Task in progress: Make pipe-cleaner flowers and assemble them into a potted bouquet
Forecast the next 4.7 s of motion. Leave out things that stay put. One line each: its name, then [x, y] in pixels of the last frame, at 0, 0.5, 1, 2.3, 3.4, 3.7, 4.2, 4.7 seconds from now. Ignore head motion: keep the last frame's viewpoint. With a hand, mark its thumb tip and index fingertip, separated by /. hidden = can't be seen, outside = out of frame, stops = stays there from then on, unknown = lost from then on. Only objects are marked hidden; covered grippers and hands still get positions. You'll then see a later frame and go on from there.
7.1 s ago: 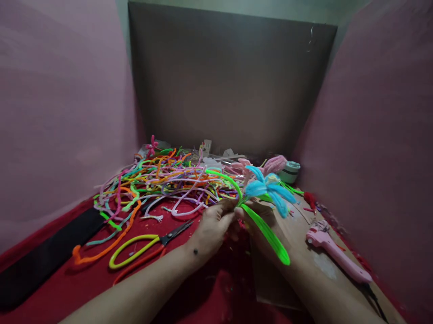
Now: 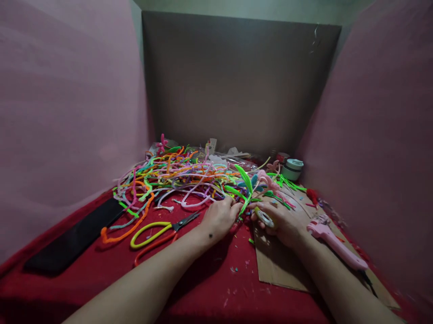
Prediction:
scissors with yellow and red handles: [166, 234] [167, 235] [168, 233] [234, 232] [167, 223] [165, 232] [157, 226] [157, 226]
left hand: [242, 205]/[238, 213] [166, 236]/[166, 235] [182, 245]/[179, 238] [248, 243]/[234, 256] [173, 223]/[169, 221] [182, 216]/[180, 215] [259, 206]/[248, 215] [250, 202]/[249, 202]

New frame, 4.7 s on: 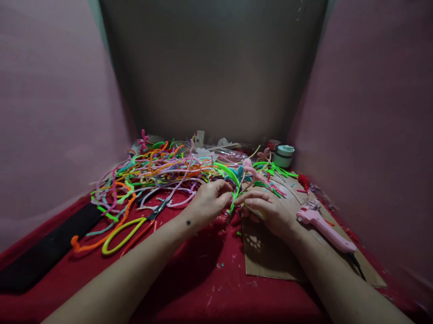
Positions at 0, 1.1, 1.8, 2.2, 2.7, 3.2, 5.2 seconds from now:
pipe-cleaner flower bouquet: [240, 180] [235, 182] [244, 175] [246, 170] [229, 165] [230, 168] [210, 202]
yellowish tape roll: [253, 212] [247, 216] [254, 229] [258, 236] [258, 236] [258, 236] hidden
left hand: [234, 195]/[235, 195] [241, 229]/[238, 228] [239, 207]/[236, 215] [241, 202]/[242, 206] [217, 188]/[223, 188] [215, 177]/[217, 178] unknown
right hand: [245, 202]/[240, 204] [239, 224]/[239, 194] [244, 215]/[243, 219] [239, 196]/[234, 198] [221, 186]/[220, 191] [232, 187]/[233, 193] [219, 212]/[215, 217]

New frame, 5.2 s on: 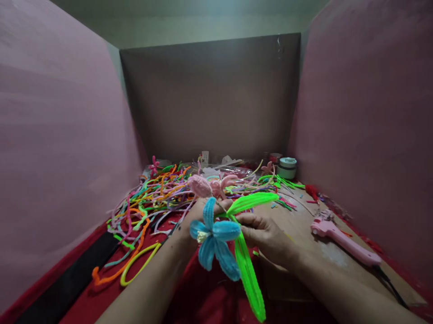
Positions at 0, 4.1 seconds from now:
pipe-cleaner flower bouquet: [225, 221] [231, 210]
right hand: [235, 230]/[231, 235] [241, 225]/[239, 223]

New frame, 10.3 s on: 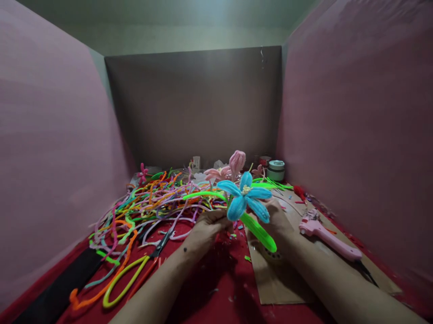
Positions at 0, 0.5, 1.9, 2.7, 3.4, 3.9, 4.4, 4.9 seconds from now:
pipe-cleaner flower bouquet: [240, 193] [243, 193] [232, 186] [214, 188] [246, 175] [235, 186] [219, 195] [219, 195]
left hand: [235, 220]/[235, 230] [235, 221]/[233, 233] [230, 215]/[231, 226] [228, 215]/[225, 221] [228, 213]/[231, 210] [230, 216]/[233, 220] [230, 218]/[231, 224] unknown
right hand: [248, 199]/[245, 199] [269, 184]/[263, 177] [275, 183]/[271, 180] [227, 226]/[221, 222] [237, 209]/[240, 215] [231, 226]/[232, 227] [227, 229]/[222, 227] [226, 227]/[224, 226]

